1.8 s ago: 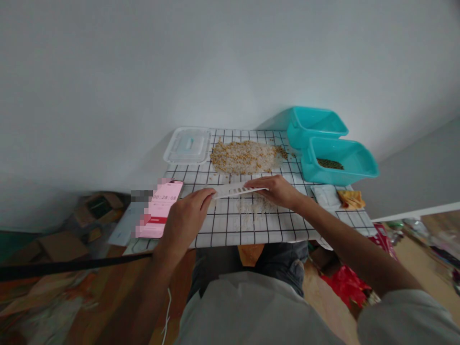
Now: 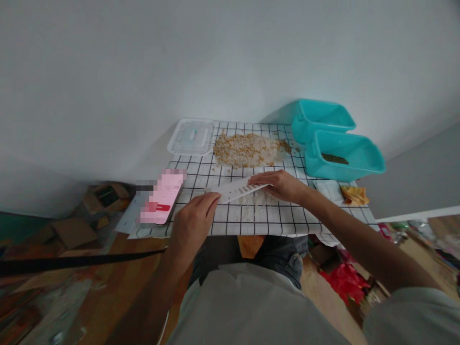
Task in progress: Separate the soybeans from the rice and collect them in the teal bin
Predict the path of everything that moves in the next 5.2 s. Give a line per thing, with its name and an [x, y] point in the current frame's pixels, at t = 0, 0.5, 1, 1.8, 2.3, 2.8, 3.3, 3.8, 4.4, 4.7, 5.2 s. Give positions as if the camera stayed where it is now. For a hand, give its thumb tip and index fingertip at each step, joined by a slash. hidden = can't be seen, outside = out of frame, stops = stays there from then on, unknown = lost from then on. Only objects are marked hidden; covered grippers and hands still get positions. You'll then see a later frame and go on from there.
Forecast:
white slotted plastic scraper: [236, 191] [230, 186] [227, 194] [210, 198] [243, 195] [260, 195] [263, 170] [270, 171] [269, 164] [269, 171] [269, 164]
small pile of white rice: [250, 204] [250, 204] [250, 204] [250, 204] [260, 196] [273, 198] [257, 195] stops
left hand: [216, 203]/[220, 196] [204, 197]/[207, 188] [203, 205]/[206, 196] [203, 227]/[204, 215] [233, 222]/[238, 212] [248, 218]/[256, 209] [243, 177]/[245, 171] [250, 172]/[253, 172] [250, 165]/[252, 166] [250, 170]/[250, 172] [249, 164]/[249, 167]
right hand: [260, 187]/[247, 184] [253, 187]/[238, 183] [248, 192]/[236, 190] [225, 179]/[211, 189] [257, 177]/[241, 188] [276, 179]/[260, 186] [288, 170]/[279, 169] [290, 176]/[284, 174] [287, 167]/[283, 168] [288, 174]/[283, 174] [285, 166]/[282, 167]

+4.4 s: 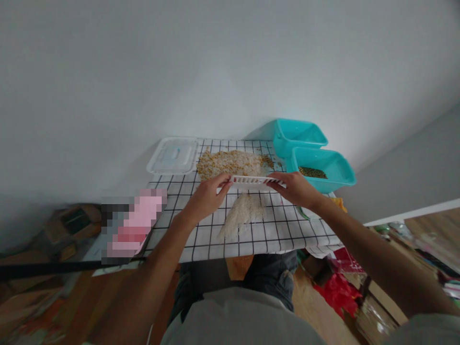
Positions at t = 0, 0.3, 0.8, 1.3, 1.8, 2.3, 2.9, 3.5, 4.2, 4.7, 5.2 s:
white slotted plastic scraper: [252, 182] [252, 188] [251, 182] [250, 176] [249, 180] [248, 198] [252, 204] [264, 216] [236, 218] [227, 221] [217, 222]
left hand: [233, 184]/[234, 184] [232, 189]/[233, 191] [232, 182]/[232, 186] [232, 176]/[233, 178] [232, 180]/[233, 182] [227, 197]/[235, 193] [235, 195]/[244, 191] [253, 199]/[267, 200] [231, 203]/[241, 201] [226, 193]/[237, 187] [219, 199]/[226, 192]
right hand: [269, 184]/[266, 184] [270, 191]/[266, 190] [267, 183]/[265, 183] [266, 176]/[263, 175] [267, 181]/[263, 181] [267, 202]/[259, 197] [273, 219]/[261, 206] [266, 243]/[262, 218] [231, 246]/[228, 219] [222, 258]/[237, 224] [209, 255]/[222, 222]

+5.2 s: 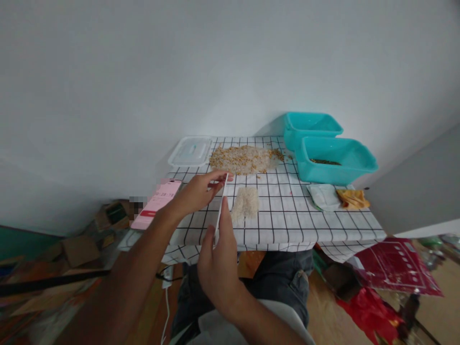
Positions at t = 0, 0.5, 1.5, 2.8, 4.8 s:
white slotted plastic scraper: [222, 203] [241, 203] [249, 195] [247, 203] [319, 90]
left hand: [225, 183]/[232, 178] [241, 180]/[249, 178] [245, 170]/[251, 166] [227, 202]/[231, 200] unknown
right hand: [213, 231]/[224, 199] [236, 226]/[247, 195] [254, 207]/[259, 180] [263, 196]/[263, 201] [332, 81]/[316, 95]

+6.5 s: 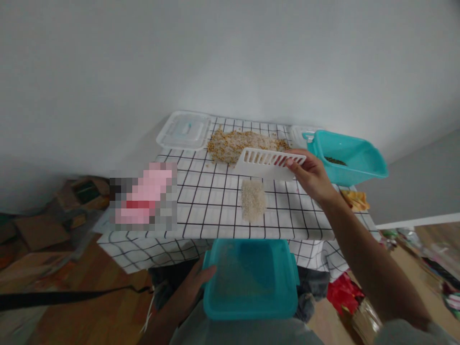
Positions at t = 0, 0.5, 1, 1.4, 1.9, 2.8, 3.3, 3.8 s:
white slotted plastic scraper: [268, 164] [261, 172] [264, 187] [256, 197] [254, 211] [251, 255] [267, 249] [261, 180]
teal plastic bin: [250, 279] [249, 279] [250, 278] [249, 277] [249, 275] [247, 278] [246, 280] [245, 269]
small pile of white rice: [253, 200] [253, 200] [253, 203] [252, 210] [250, 222] hidden hidden hidden
right hand: [289, 162]/[285, 156] [277, 174]/[271, 168] [276, 192]/[262, 183] [277, 205]/[260, 194] [278, 223]/[259, 212] [276, 275]/[258, 255] [294, 264]/[278, 243] [275, 188]/[262, 179]

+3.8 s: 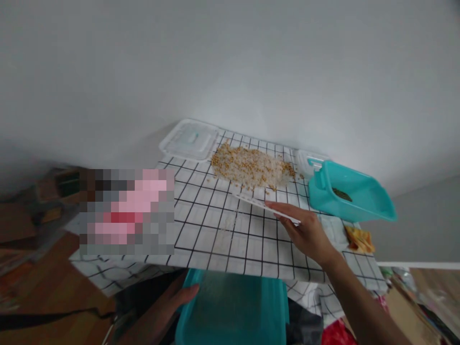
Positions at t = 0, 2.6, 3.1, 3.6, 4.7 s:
white slotted plastic scraper: [266, 207] outside [391, 220] [435, 89] [416, 119]
teal plastic bin: [234, 311] outside [341, 339] [395, 109] [333, 151]
left hand: [196, 281]/[207, 273] outside/[209, 309] [292, 334]/[283, 248] [390, 62]/[376, 82] [332, 106]/[326, 111]
right hand: [281, 218]/[268, 205] outside unknown

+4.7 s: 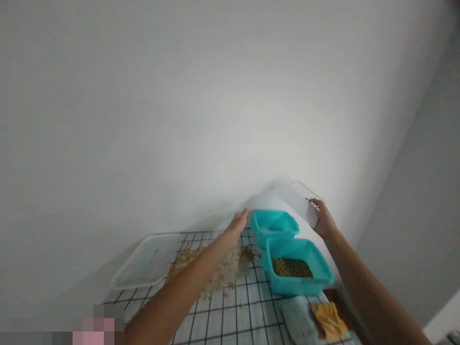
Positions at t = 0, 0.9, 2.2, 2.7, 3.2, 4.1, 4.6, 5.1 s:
white slotted plastic scraper: [300, 200] [220, 265] [182, 283] [186, 289] [191, 295] [215, 265] stops
pile of mixed soybeans and rice: [218, 268] [218, 268] [207, 279] [209, 279] [206, 283] [213, 283] [211, 284] [212, 287]
left hand: [250, 208]/[251, 208] [203, 261]/[206, 261] [176, 316]/[182, 268] [180, 325]/[185, 280] [183, 337]/[191, 291] [196, 268]/[204, 259] [197, 267]/[204, 260] [196, 271]/[202, 265]
right hand: [307, 197]/[302, 198] [231, 265]/[230, 268] unknown

